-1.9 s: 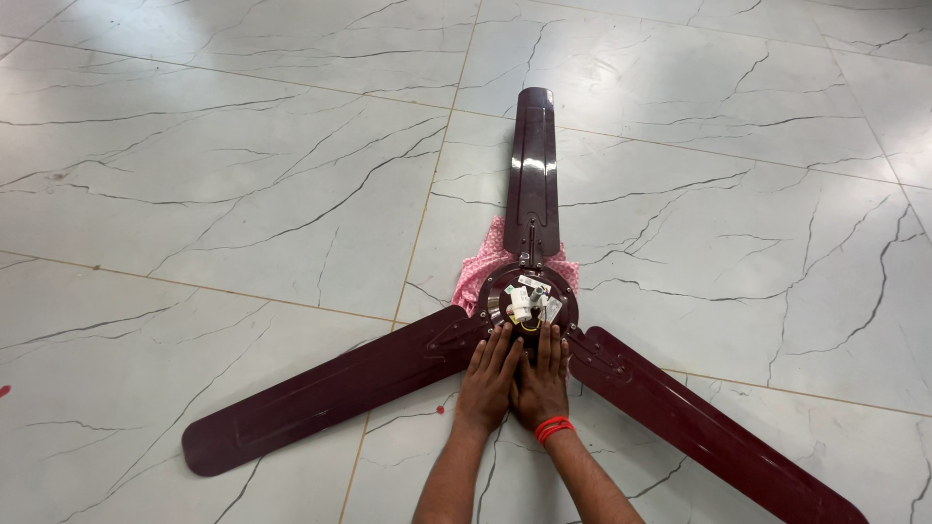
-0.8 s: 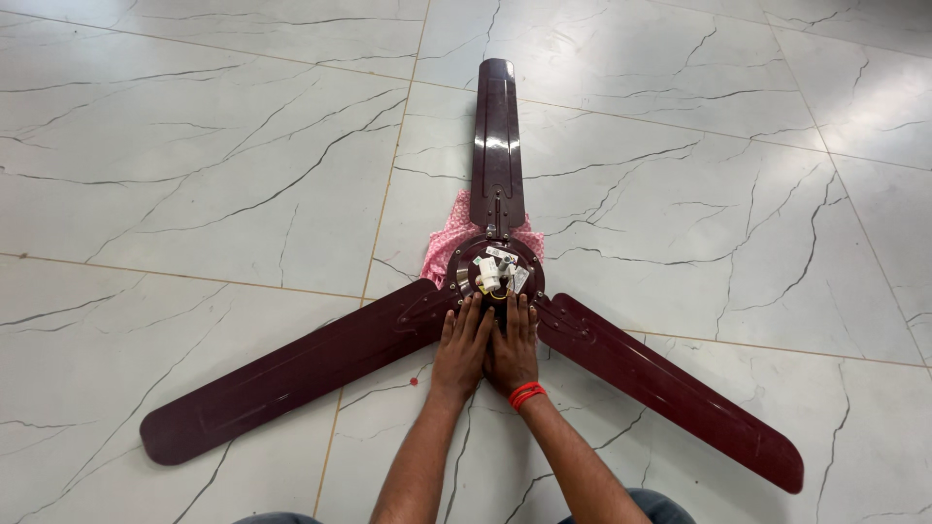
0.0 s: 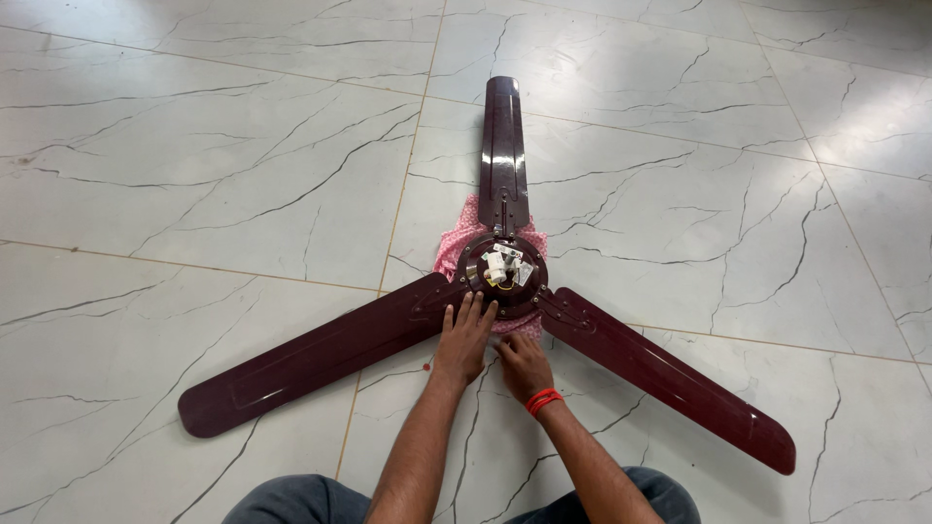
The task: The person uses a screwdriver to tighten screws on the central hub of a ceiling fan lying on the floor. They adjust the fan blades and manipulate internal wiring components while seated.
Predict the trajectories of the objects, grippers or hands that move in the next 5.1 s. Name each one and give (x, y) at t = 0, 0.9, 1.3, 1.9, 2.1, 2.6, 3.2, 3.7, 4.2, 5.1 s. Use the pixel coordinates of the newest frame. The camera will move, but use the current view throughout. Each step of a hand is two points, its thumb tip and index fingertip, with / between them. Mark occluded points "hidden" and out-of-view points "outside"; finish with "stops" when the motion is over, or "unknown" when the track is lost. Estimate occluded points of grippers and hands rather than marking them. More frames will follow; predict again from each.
screwdriver with clear handle and red cap: hidden (500, 305) (498, 328) (504, 331) (500, 329) (547, 317) (544, 311) (582, 301) (584, 288) (568, 294)
left hand: (473, 344)/(493, 301) (492, 346)/(483, 283) (489, 354)/(483, 294) (483, 355)/(479, 297) (477, 353)/(477, 297) (478, 352)/(483, 300) (476, 348)/(496, 308) (492, 364)/(498, 314) (491, 371)/(500, 320) (481, 372)/(492, 319)
right hand: (501, 352)/(497, 346) (503, 310)/(506, 303) (503, 330)/(507, 326) (506, 336)/(511, 335) (501, 329)/(505, 331) (528, 307)/(524, 319) (526, 308)/(539, 294) (566, 300)/(587, 285) (570, 292)/(610, 267) (562, 299)/(586, 275)

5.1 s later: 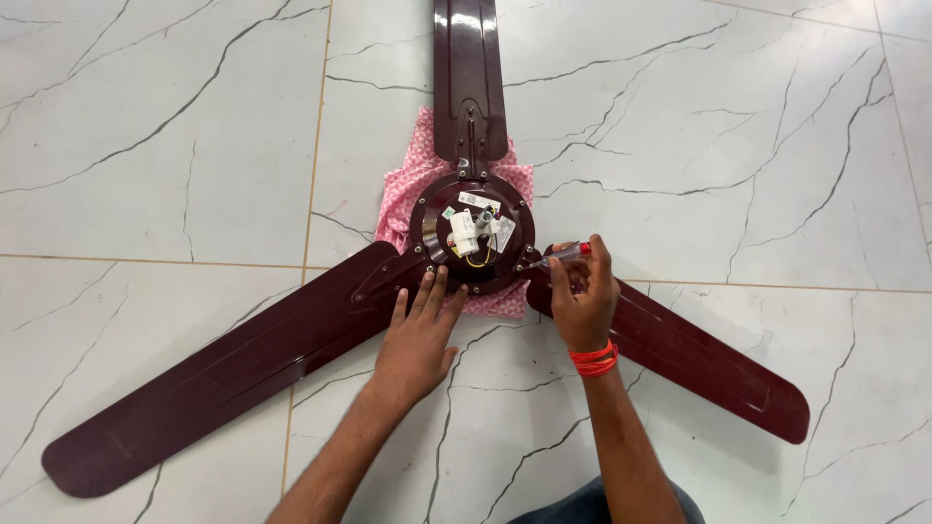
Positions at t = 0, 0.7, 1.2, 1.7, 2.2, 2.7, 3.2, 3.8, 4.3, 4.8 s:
screwdriver with clear handle and red cap: (562, 255) (553, 262) (553, 263) (549, 266) (545, 265) (551, 262) (549, 261) (543, 263) (543, 267) (554, 254)
left hand: (454, 352)/(463, 287) (440, 327)/(440, 268) (417, 320)/(419, 258) (417, 323)/(415, 259) (420, 329)/(415, 261) (421, 330)/(415, 261) (420, 329)/(414, 261) (418, 327)/(415, 260) (418, 328)/(415, 261) (430, 325)/(418, 257)
right hand: (555, 260)/(588, 230) (548, 263)/(571, 246) (553, 264)/(569, 246) (549, 265)/(560, 251) (547, 264)/(556, 254) (542, 262)/(560, 246) (539, 260)/(553, 245) (548, 259)/(551, 247) (547, 270)/(545, 259) (545, 255)/(561, 244)

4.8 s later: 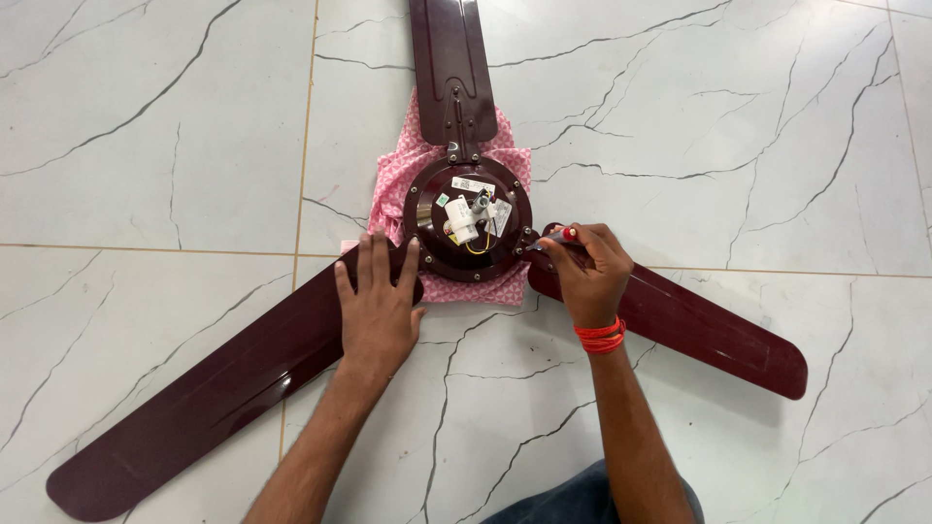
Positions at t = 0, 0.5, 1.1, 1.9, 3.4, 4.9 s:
screwdriver with clear handle and red cap: (552, 239) (547, 242) (564, 229) (563, 233) (562, 228) (568, 227)
left hand: (424, 311)/(412, 241) (430, 322)/(427, 250) (432, 324)/(427, 252) (433, 324)/(430, 252) (435, 327)/(429, 251) (440, 327)/(435, 251)
right hand: (543, 239)/(559, 229) (545, 245)/(548, 224) (565, 229)/(576, 219) (563, 236)/(571, 209) (560, 226)/(578, 210) (567, 222)/(573, 203)

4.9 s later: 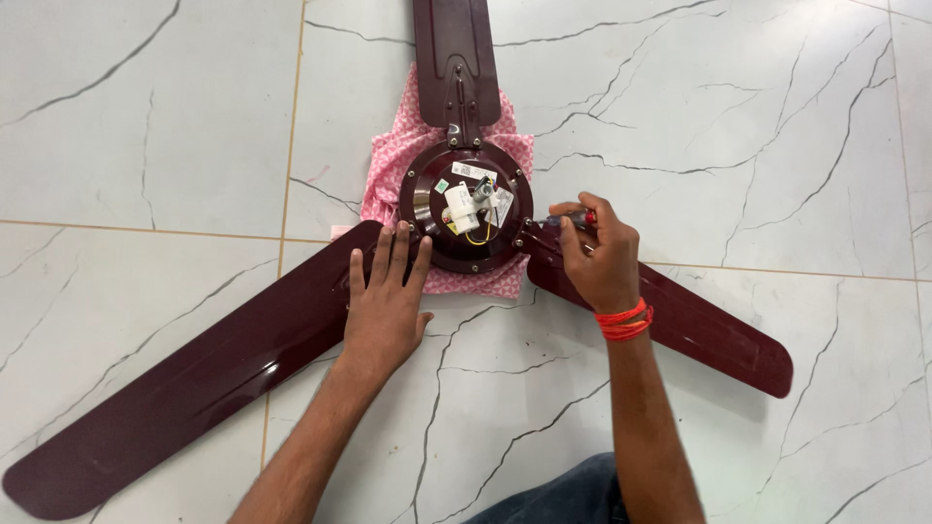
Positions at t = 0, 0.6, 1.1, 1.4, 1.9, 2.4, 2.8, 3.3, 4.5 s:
screwdriver with clear handle and red cap: (565, 220) (542, 222) (540, 223) (541, 223) (543, 223) (535, 225) hidden hidden (452, 257)
left hand: (430, 318)/(426, 240) (433, 319)/(426, 242) (431, 319)/(429, 241) (432, 317)/(430, 241) (432, 319)/(428, 241) (433, 318)/(429, 242) (430, 320)/(431, 244) (388, 333)/(383, 240) (367, 303)/(383, 223)
right hand: (564, 215)/(571, 195) (548, 217)/(582, 227) (568, 222)/(581, 226) (566, 229)/(581, 227) (549, 223)/(575, 219) (566, 235)/(575, 233) (532, 226)/(537, 229) (546, 225)/(548, 232) (460, 265)/(479, 271)

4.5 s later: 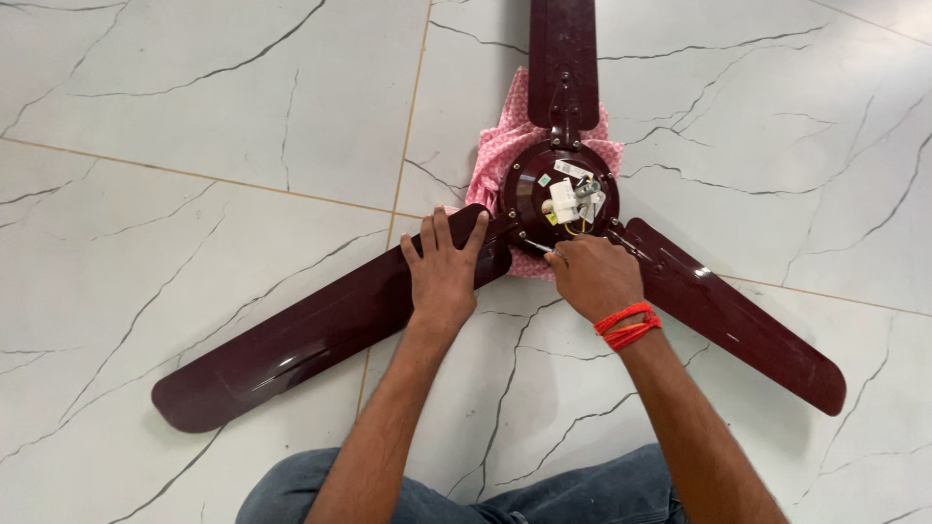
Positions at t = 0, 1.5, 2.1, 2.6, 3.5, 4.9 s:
screwdriver with clear handle and red cap: (542, 249) (519, 236) hidden hidden hidden (539, 204)
left hand: (454, 281)/(482, 212) (461, 272)/(506, 233) (461, 273)/(504, 235) (462, 272)/(508, 227) stops
right hand: (549, 256)/(563, 265) (537, 243)/(547, 239) (526, 240)/(531, 244) (534, 235)/(541, 234) (520, 239)/(518, 244) (561, 218)/(562, 221)

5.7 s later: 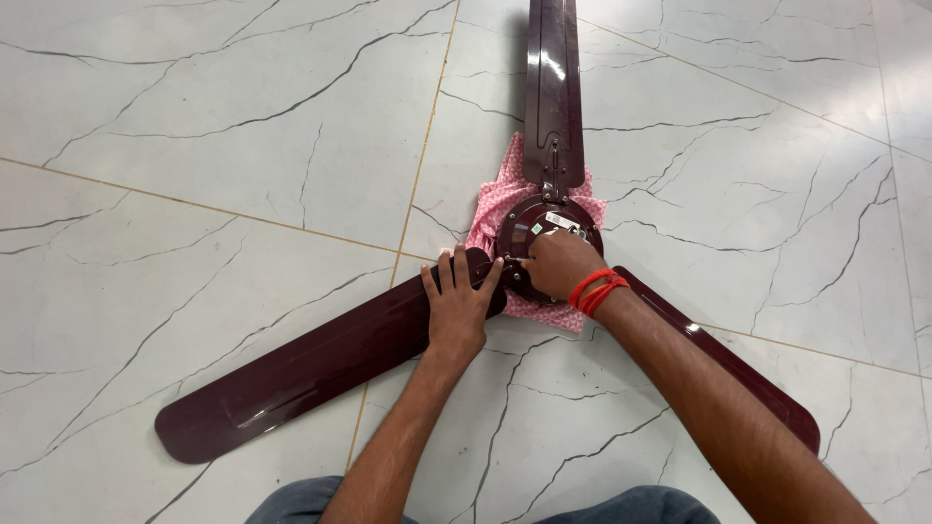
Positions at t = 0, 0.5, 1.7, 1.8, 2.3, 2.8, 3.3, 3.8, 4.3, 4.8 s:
screwdriver with clear handle and red cap: (523, 261) hidden (512, 255) (512, 255) (514, 254) (515, 253) (516, 252) (520, 248) (523, 243) (527, 238)
right hand: (527, 264)/(542, 270) (522, 263)/(533, 264) (522, 257)/(539, 249) (527, 260)/(535, 255) (517, 261)/(528, 255) (506, 267)/(511, 262) (529, 250)/(542, 243) (521, 255)/(533, 254) (528, 256)/(545, 259) (533, 244)/(563, 249)

